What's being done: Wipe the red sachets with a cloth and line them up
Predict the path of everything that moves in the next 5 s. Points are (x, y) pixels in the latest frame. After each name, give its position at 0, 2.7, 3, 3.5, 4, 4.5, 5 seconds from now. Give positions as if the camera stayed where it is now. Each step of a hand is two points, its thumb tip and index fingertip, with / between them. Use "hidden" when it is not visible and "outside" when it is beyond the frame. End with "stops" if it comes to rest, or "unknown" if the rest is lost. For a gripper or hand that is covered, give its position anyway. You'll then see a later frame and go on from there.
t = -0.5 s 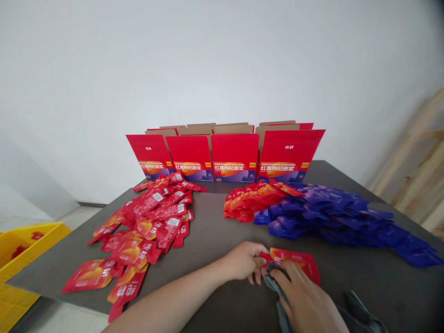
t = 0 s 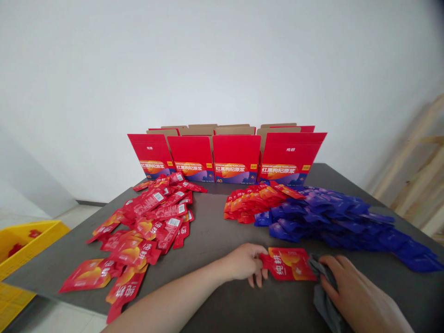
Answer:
grey cloth: (323, 296) hidden hidden hidden (331, 294) (288, 305) (322, 295)
red sachet: (290, 265) (270, 188) hidden hidden hidden hidden hidden
red sachet: hidden hidden hidden hidden (279, 268) (268, 277) (290, 276)
left hand: (261, 271)/(272, 267) (260, 168)/(263, 170) unknown

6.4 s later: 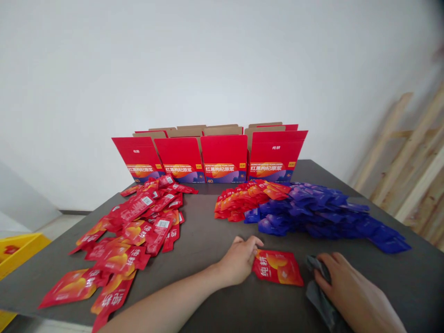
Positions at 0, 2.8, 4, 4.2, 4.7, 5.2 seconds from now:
grey cloth: (318, 291) (299, 275) (286, 293) (274, 297) (287, 292) (303, 290)
red sachet: hidden hidden (262, 268) (256, 268) (267, 261) (273, 258)
left hand: (256, 249)/(263, 247) (186, 205)/(186, 200) (245, 285)/(240, 263) (251, 281)/(245, 263) (259, 260)/(256, 267) (253, 263)/(259, 265)
right hand: (310, 269)/(308, 264) (298, 266)/(294, 257) (282, 267)/(274, 253) (266, 272)/(258, 259) (285, 266)/(279, 256) (305, 268)/(303, 265)

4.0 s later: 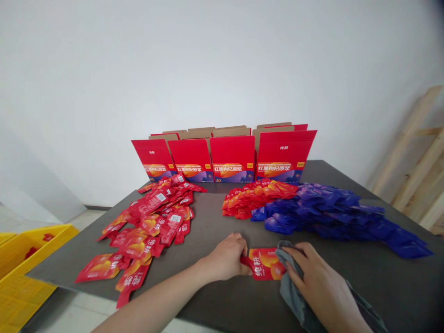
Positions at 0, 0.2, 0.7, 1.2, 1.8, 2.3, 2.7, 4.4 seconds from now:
grey cloth: (291, 289) (278, 292) (292, 288) (310, 289) (309, 276) (270, 283) (313, 279) (310, 275)
red sachet: (267, 264) (261, 263) (273, 258) (278, 256) (280, 259) (262, 259) (283, 264) hidden
red sachet: (194, 188) (194, 188) (194, 188) (194, 188) (194, 188) (194, 188) (194, 188) (204, 191)
left hand: (251, 279)/(246, 258) (256, 275)/(251, 258) (264, 256)/(261, 262) (259, 259)/(264, 261) (259, 254)/(270, 257) (259, 257)/(257, 256) (258, 257)/(259, 258) (199, 199)/(202, 192)
right hand: (287, 264)/(280, 250) (271, 268)/(264, 255) (290, 263)/(285, 254) (312, 267)/(310, 264) (309, 255)/(305, 251) (272, 258)/(267, 254) (310, 258)/(306, 255) (309, 261)/(307, 256)

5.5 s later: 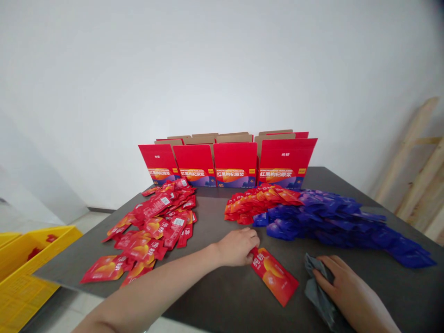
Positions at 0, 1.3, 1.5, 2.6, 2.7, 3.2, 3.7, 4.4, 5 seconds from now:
grey cloth: (317, 290) (305, 284) (311, 279) (307, 271) (306, 270) (307, 272) (308, 272) (310, 279) (314, 285)
red sachet: (275, 276) (281, 256) (284, 260) (279, 193) (280, 195) hidden hidden hidden hidden
red sachet: hidden hidden hidden hidden hidden hidden hidden (244, 262) (269, 286)
left hand: (253, 258)/(257, 253) (261, 256)/(272, 252) (263, 257)/(275, 255) (275, 177)/(278, 178) (280, 179)/(281, 177) (239, 189)/(236, 184) (199, 211)/(194, 207) (234, 252)/(235, 242) (257, 275)/(251, 259)
right hand: (318, 267)/(314, 263) (310, 267)/(306, 261) (307, 258)/(305, 253) (307, 261)/(305, 258) (306, 261)/(304, 257) (313, 270)/(304, 262) (322, 275)/(305, 265) (310, 264)/(305, 257) (312, 262)/(310, 258)

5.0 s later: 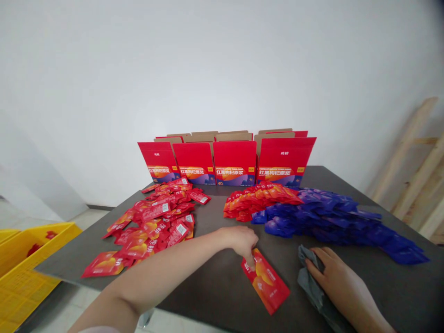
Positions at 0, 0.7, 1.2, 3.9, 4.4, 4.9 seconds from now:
grey cloth: (310, 280) (296, 286) (279, 288) hidden (311, 284) (277, 287)
red sachet: (266, 282) (277, 266) (269, 271) (285, 195) stops
red sachet: (200, 197) (200, 197) (200, 197) (215, 259) (244, 256) (263, 263)
left hand: (255, 271)/(250, 255) (267, 269)/(270, 264) (268, 269)/(271, 266) (208, 290)/(226, 242) (226, 243)/(234, 247) (254, 257)/(263, 254)
right hand: (309, 258)/(306, 255) (300, 265)/(296, 257) (281, 270)/(273, 260) unknown

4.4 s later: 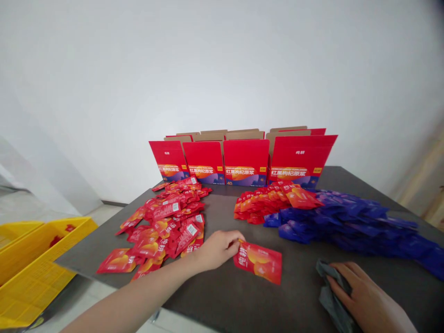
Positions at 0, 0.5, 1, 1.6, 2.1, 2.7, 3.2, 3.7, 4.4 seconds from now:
grey cloth: (332, 296) (294, 297) (281, 297) (310, 305) (320, 299) (328, 288) (338, 297) (288, 299) (298, 310)
red sachet: (259, 262) (279, 270) (295, 272) (290, 269) (293, 265) (294, 266) (299, 270) (276, 275) (284, 274)
left hand: (238, 246)/(246, 250) (267, 262)/(277, 259) (264, 276)/(277, 266) (271, 268)/(274, 263) (274, 266)/(274, 265) (270, 268)/(277, 269) (270, 263)/(283, 269) (269, 270)/(271, 267) (265, 268)/(268, 268)
right hand: (330, 277)/(326, 271) (293, 269)/(288, 264) (284, 275)/(272, 261) (311, 291)/(302, 278) (319, 275)/(314, 267) (323, 260)/(322, 256) (339, 273)/(335, 269) (290, 270)/(281, 267) (302, 290)/(290, 282)

